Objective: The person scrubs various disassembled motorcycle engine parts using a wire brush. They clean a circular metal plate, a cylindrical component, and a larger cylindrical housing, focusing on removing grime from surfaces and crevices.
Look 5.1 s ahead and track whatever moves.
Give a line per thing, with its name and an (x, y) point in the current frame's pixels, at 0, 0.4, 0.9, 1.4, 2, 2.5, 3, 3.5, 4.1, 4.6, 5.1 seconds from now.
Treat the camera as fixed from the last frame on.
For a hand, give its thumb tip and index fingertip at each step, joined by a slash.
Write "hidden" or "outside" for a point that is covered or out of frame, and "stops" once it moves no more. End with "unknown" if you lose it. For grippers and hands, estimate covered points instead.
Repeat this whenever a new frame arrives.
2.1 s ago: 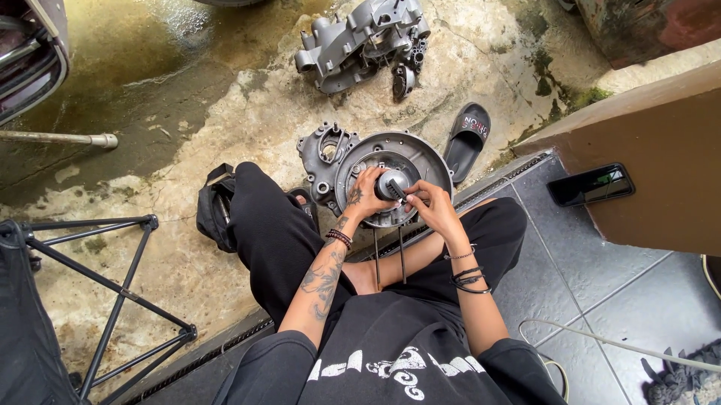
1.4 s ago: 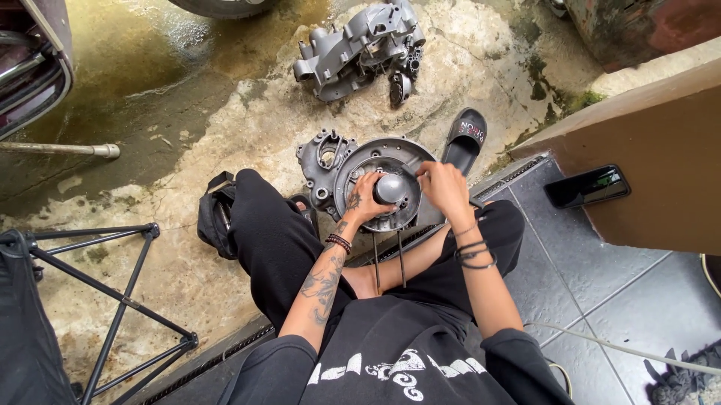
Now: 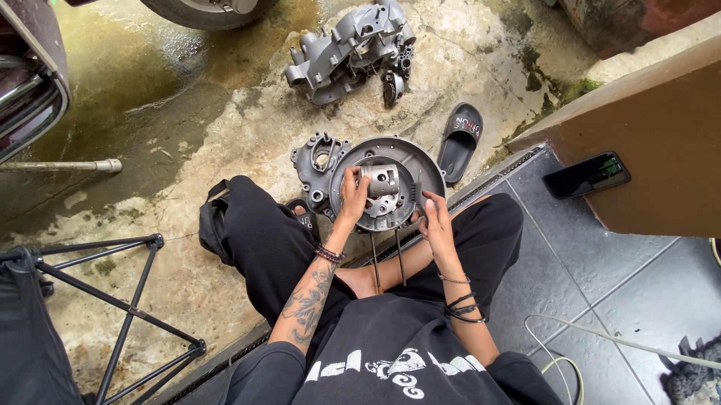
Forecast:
silver metal piston: (380, 180) (374, 187) (379, 187) (385, 204) (395, 225) (380, 218) (378, 225) (384, 226) (383, 223) (387, 230) (390, 237)
black wire brush: (418, 200) (409, 207) (423, 204) (439, 225) (443, 233) (415, 257) (419, 256) (440, 233) (431, 242) (440, 245) (457, 233)
left hand: (369, 174)/(363, 170) (378, 188)/(365, 173) (385, 200)/(372, 175) (397, 239)/(391, 177) (404, 230)/(403, 201) (375, 212)/(384, 201) (376, 207)/(384, 201) (359, 216)/(375, 200) (371, 219)/(383, 197) (362, 222)/(383, 214) (377, 220)/(401, 214)
right hand: (430, 200)/(422, 194) (413, 216)/(413, 197) (418, 204)/(420, 184) (444, 212)/(444, 202) (438, 229)/(435, 241) (407, 248)/(408, 256) (407, 253)/(416, 252) (423, 242)/(430, 233) (408, 255)/(420, 245) (417, 255)/(429, 243) (439, 245)/(446, 235)

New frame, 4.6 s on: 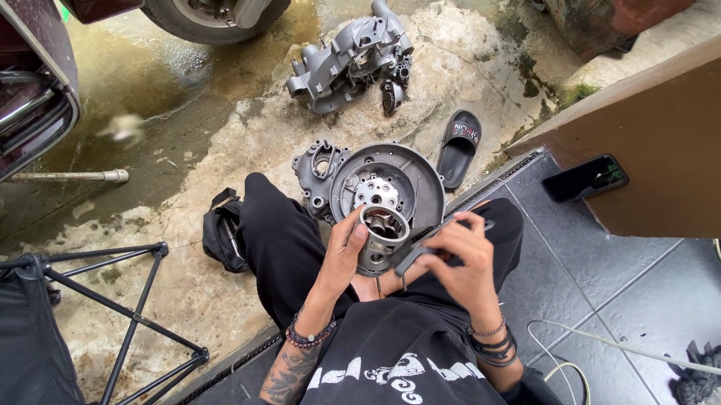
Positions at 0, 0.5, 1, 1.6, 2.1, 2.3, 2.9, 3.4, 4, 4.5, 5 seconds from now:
silver metal piston: (381, 236) (383, 243) (387, 239) (384, 244) (387, 250) (388, 254) (398, 253) (442, 185) (361, 160) (347, 164) (344, 169)
black wire brush: (430, 250) (447, 238) (440, 251) (438, 239) (439, 254) (448, 244) (455, 238) (453, 242) (405, 199) (384, 200) (397, 194)
left hand: (357, 228)/(378, 221) (368, 226)/(393, 221) (374, 230)/(390, 216) (381, 236)/(393, 216) (391, 243)/(403, 221) (394, 250)/(406, 226) (395, 235)/(418, 223) (444, 144)/(474, 153) (348, 130)/(387, 141) (342, 148)/(373, 139) (338, 159)/(367, 147)
right hand: (408, 259)/(421, 248) (429, 250)/(436, 240) (417, 262)/(423, 250) (426, 240)/(433, 237) (416, 263)/(435, 260) (430, 251)/(448, 249) (455, 235)/(446, 230) (459, 255)/(464, 230) (388, 202)/(395, 202) (337, 225)/(370, 201) (355, 211)/(388, 194)

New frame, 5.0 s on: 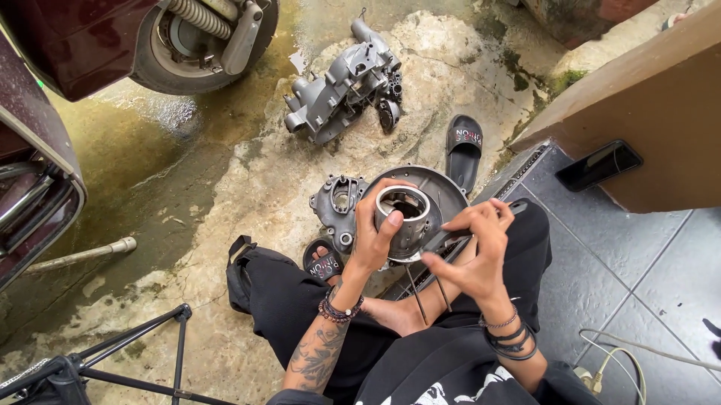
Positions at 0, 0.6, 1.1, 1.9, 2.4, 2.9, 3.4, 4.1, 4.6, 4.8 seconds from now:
silver metal piston: (403, 219) (428, 214) (461, 214) (510, 226) (478, 224) (470, 216) (475, 209) (466, 207) stops
black wire brush: (457, 233) (480, 229) (497, 244) (561, 240) (521, 232) (519, 225) (524, 219) (516, 228) stops
left hand: (402, 214)/(417, 190) (429, 207)/(442, 184) (467, 212)/(474, 186) (521, 264)/(517, 197) (493, 265)/(488, 192) (477, 250)/(481, 186) (484, 243)/(485, 181) (472, 239)/(476, 178) (474, 239)/(476, 177) (469, 245)/(475, 183)
right hand: (417, 258)/(446, 232) (436, 256)/(465, 231) (449, 279)/(476, 252) (523, 266)/(541, 238) (493, 261)/(505, 232) (490, 241)/(508, 225) (495, 229)/(513, 216) (475, 244)/(498, 230) (482, 233)/(503, 220) (480, 243)/(499, 226)

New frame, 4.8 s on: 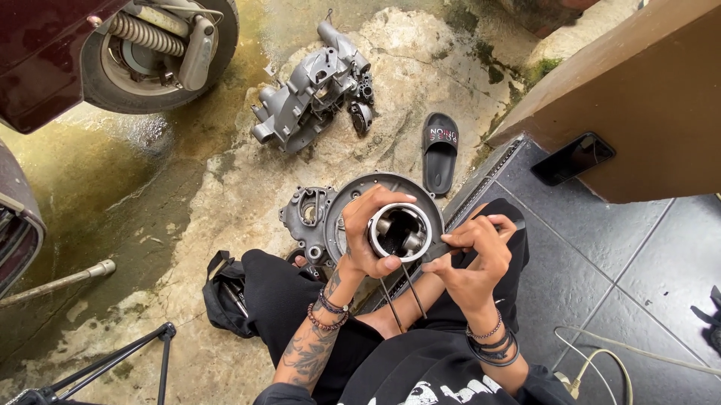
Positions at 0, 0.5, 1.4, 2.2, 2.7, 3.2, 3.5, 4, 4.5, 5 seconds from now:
silver metal piston: (399, 233) (398, 234) (399, 236) (400, 234) (400, 226) (401, 225) (386, 220) (371, 216) (395, 215) (413, 209)
black wire brush: (453, 245) (456, 243) (454, 246) (456, 243) (453, 243) (463, 232) (482, 228) (452, 233) (460, 223) (456, 231)
left hand: (399, 272)/(411, 202) (398, 274)/(412, 205) (400, 275)/(412, 205) (401, 273)/(412, 204) (402, 261)/(412, 196) (407, 253)/(414, 194) (388, 248)/(399, 190) (351, 232)/(393, 183) (424, 247)/(394, 184) (434, 228)/(427, 187)
right hand: (419, 264)/(445, 242) (426, 262)/(448, 241) (419, 272)/(443, 246) (427, 264)/(447, 240) (416, 263)/(441, 240) (426, 239)/(452, 230) (443, 227)/(472, 223) (445, 244)/(441, 221) (457, 228)/(463, 221) (451, 233)/(454, 218)

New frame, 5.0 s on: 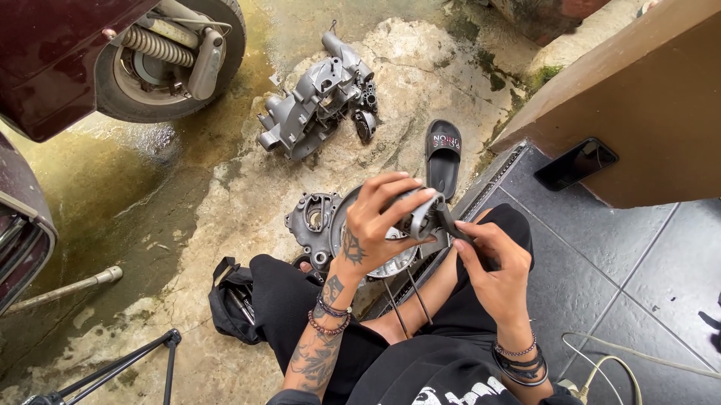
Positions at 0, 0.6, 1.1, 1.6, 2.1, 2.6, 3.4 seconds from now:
silver metal piston: (419, 214) (437, 223) (443, 233) (420, 221) (362, 227) (364, 193) (406, 200)
black wire brush: (462, 236) (472, 250) (469, 249) (502, 266) (491, 273) (481, 272) (510, 266)
left hand: (440, 232)/(433, 192) (450, 233)/(461, 219) (447, 249)/(465, 219) (446, 248)/(423, 193) (322, 215)/(372, 192) (335, 194)/(365, 165) (380, 173)/(411, 158)
right hand: (456, 238)/(459, 223) (457, 248)/(458, 249) (444, 243)/(444, 245) (502, 276)/(493, 254) (498, 298)/(491, 282) (482, 287)/(477, 259) (522, 276)/(508, 252)

